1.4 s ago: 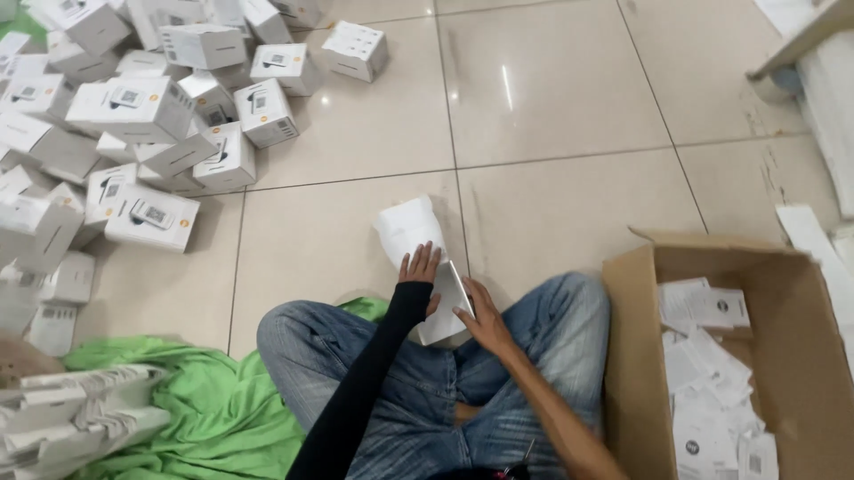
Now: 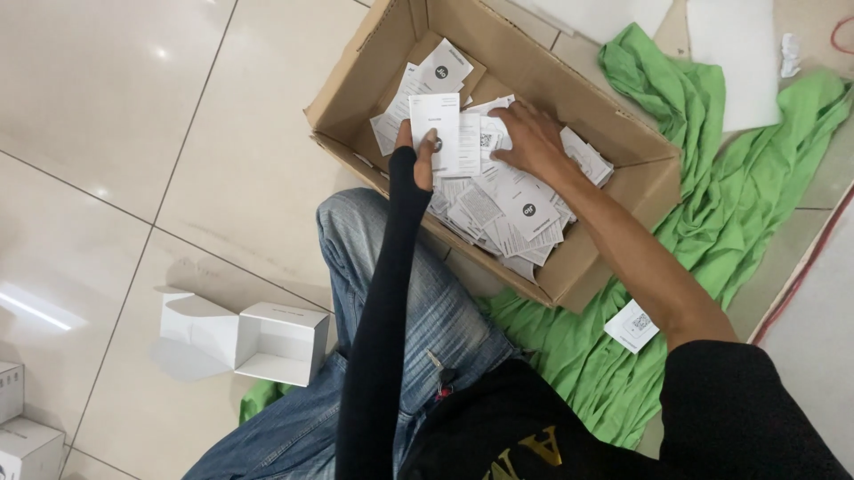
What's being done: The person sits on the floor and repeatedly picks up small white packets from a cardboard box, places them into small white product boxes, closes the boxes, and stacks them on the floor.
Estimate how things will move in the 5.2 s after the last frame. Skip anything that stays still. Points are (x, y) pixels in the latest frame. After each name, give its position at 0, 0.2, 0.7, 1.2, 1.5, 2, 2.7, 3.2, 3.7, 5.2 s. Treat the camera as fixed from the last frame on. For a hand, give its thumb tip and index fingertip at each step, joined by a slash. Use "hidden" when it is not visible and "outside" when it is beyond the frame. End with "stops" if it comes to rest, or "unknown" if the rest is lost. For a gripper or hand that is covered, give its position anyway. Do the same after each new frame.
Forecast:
stack of white Jio leaflets: (435, 131) (440, 136) (411, 128) (401, 129) (387, 195) (293, 375) (287, 391) stops
left hand: (429, 133)/(428, 123) (426, 132)/(426, 124) (411, 130)/(372, 106) (393, 134)/(391, 126) (373, 201)/(368, 182) (298, 371)/(281, 365) outside outside outside outside
right hand: (496, 157)/(497, 116) (514, 119)/(524, 105) (514, 138)/(505, 119) (432, 168)/(435, 146) (396, 201)/(387, 177) (290, 355)/(267, 333) outside outside outside outside

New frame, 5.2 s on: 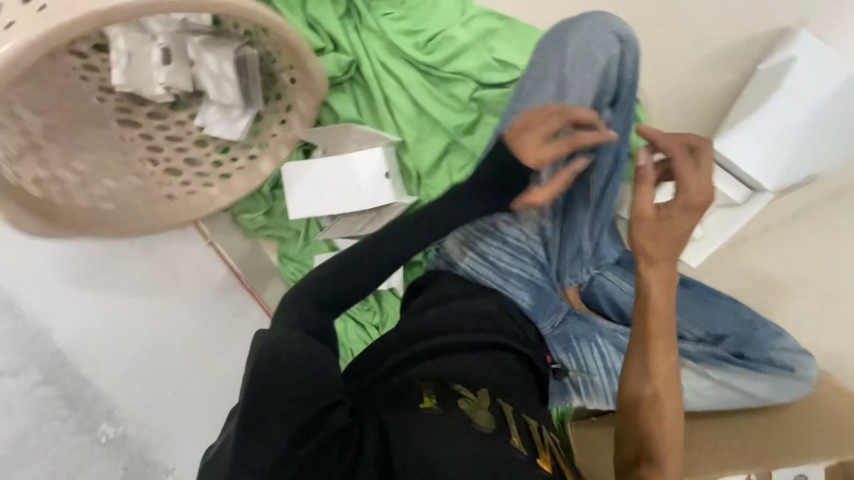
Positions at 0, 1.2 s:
white notched cardboard insert: (340, 183) (492, 183)
left hand: (577, 157)/(604, 134) (418, 188)/(468, 104)
right hand: (638, 153)/(638, 129) (537, 231)/(616, 141)

